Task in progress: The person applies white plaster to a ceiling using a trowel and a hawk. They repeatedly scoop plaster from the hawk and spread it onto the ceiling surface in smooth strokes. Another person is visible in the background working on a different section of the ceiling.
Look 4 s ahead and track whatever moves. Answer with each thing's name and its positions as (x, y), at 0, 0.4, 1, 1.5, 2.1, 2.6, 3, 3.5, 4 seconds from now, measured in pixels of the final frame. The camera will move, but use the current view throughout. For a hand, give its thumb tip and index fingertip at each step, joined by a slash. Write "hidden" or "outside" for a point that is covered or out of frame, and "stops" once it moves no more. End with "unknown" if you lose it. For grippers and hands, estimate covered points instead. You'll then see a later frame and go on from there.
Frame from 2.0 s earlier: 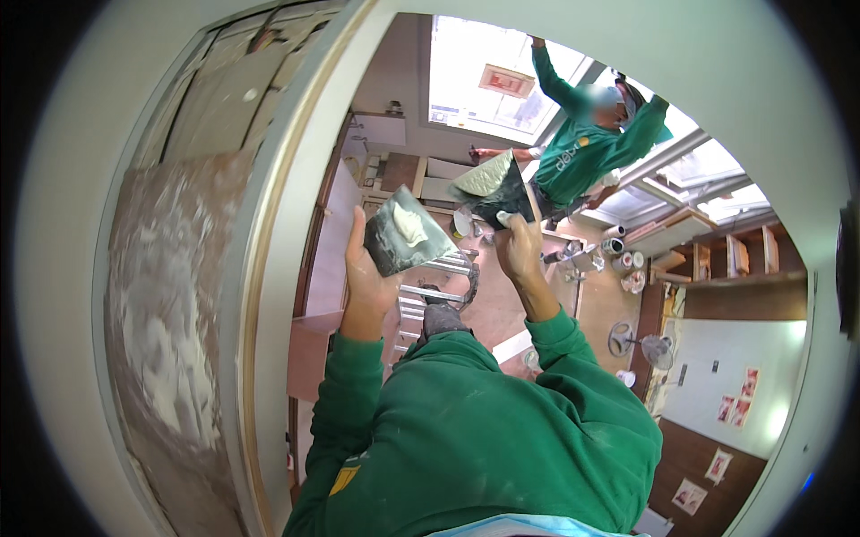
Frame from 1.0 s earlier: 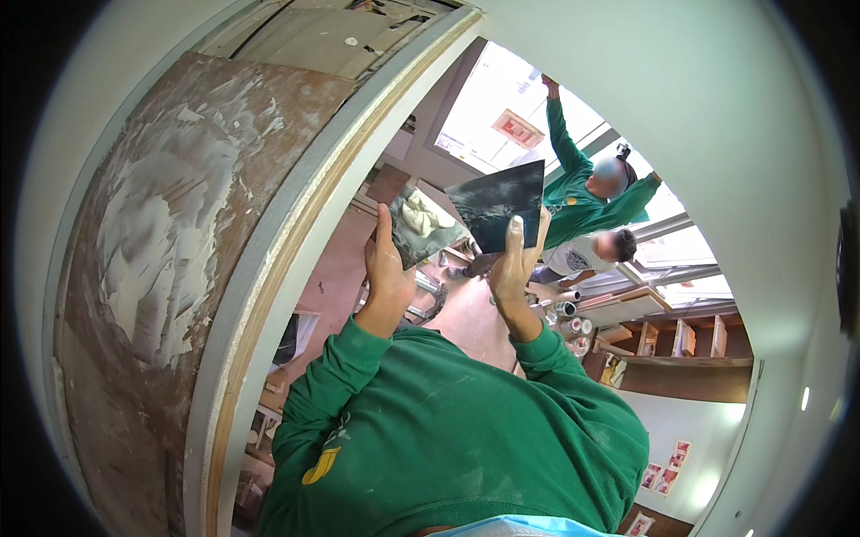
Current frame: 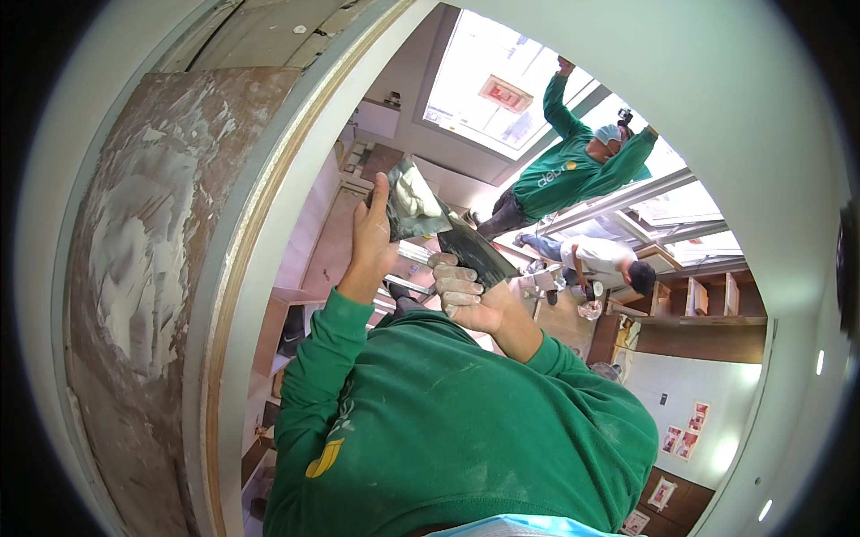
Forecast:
grey metal plaster blade (hawk): (414, 204) (438, 228) (385, 235) (367, 219) (383, 199) (386, 195) (405, 217) (387, 223) (374, 234)
dark blue steel scraper trowel: (476, 252) (457, 233) (431, 208) (436, 230) (455, 227) (449, 215) (442, 217) (466, 169) (444, 257)
left hand: (380, 177)/(402, 180) (400, 194)/(422, 201) (412, 246)/(410, 248) (339, 206)/(363, 204) (341, 197)/(363, 191) (345, 198)/(367, 202) (383, 210)/(389, 231) (348, 198)/(376, 199) (341, 195)/(390, 193)
right hand: (458, 244)/(460, 258) (450, 207)/(437, 209) (452, 200)/(436, 202) (465, 217)/(450, 214) (489, 224)/(473, 216) (479, 214)/(464, 215) (466, 214)/(453, 215) (489, 180)/(470, 159) (442, 283)/(436, 264)

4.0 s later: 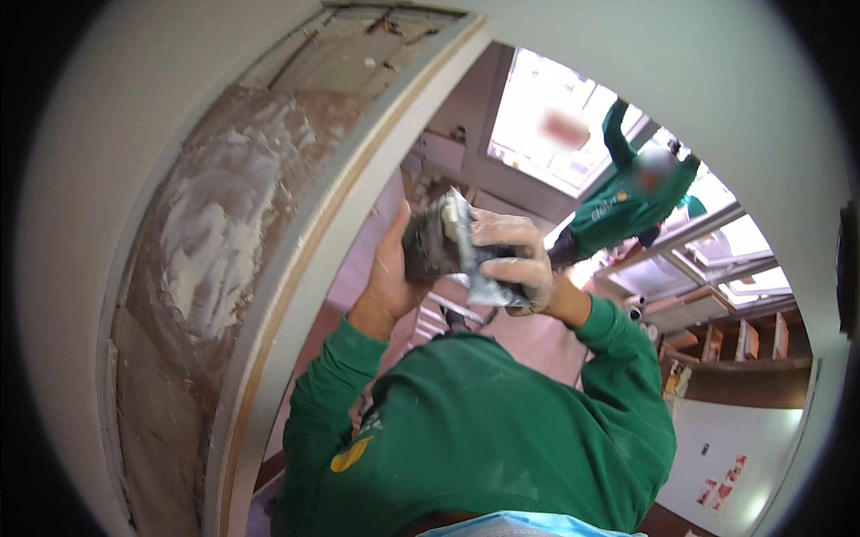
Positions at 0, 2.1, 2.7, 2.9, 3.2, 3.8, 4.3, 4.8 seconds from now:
grey metal plaster blade (hawk): (430, 242) (425, 284) (382, 300) (386, 292) (320, 326) (175, 493) (181, 489) (186, 493)
dark blue steel scraper trowel: (486, 258) (525, 304) (442, 313) (428, 313) (355, 156) hidden hidden hidden
left hand: (403, 205)/(446, 207) (386, 272)/(408, 261) (384, 335)/(364, 287) (401, 302)/(377, 273) (299, 361)/(281, 311) outside/(172, 508) (192, 533)/(181, 510) (205, 479)/(190, 519)
right hand: (485, 283)/(478, 260) (548, 302)/(540, 293) (476, 299)/(456, 294) (456, 285)/(439, 287) (398, 145)/(366, 133) unknown

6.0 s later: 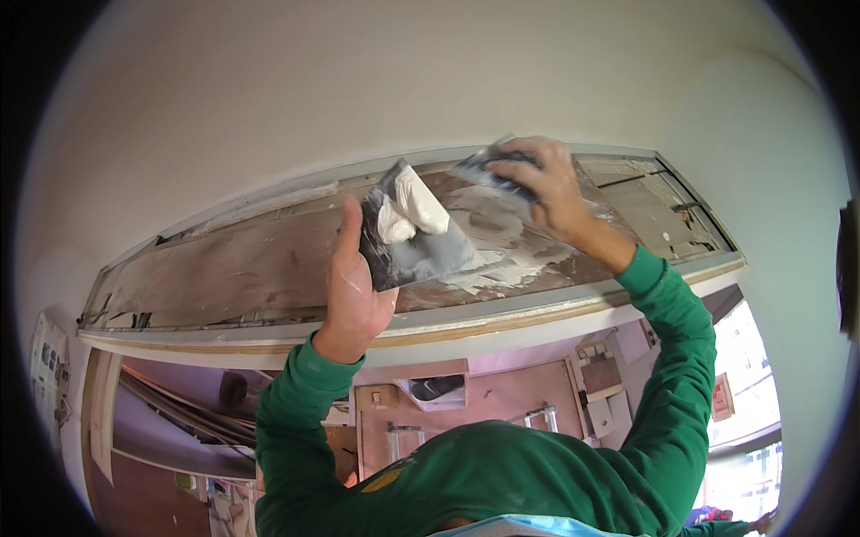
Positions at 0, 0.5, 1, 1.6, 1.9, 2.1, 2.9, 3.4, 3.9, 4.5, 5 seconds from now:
grey metal plaster blade (hawk): (410, 231) (385, 229) (333, 191) (322, 175) (317, 178) (320, 175) (375, 226) (332, 234) (313, 214) (305, 194) (308, 193)
dark blue steel scraper trowel: (500, 169) (437, 254) outside outside outside outside (424, 184) (394, 239) outside outside outside
left hand: (340, 203)/(386, 189) (380, 248)/(371, 207) (331, 199)/(337, 167) (311, 186)/(319, 161) (307, 187)/(314, 163) (306, 185)/(312, 162) (328, 180)/(382, 171) (324, 252)/(314, 204) (318, 211)/(321, 185) (294, 206)/(302, 182) (291, 205)/(298, 182)
right hand: (512, 194)/(499, 160) (474, 218)/(446, 219) outside unknown

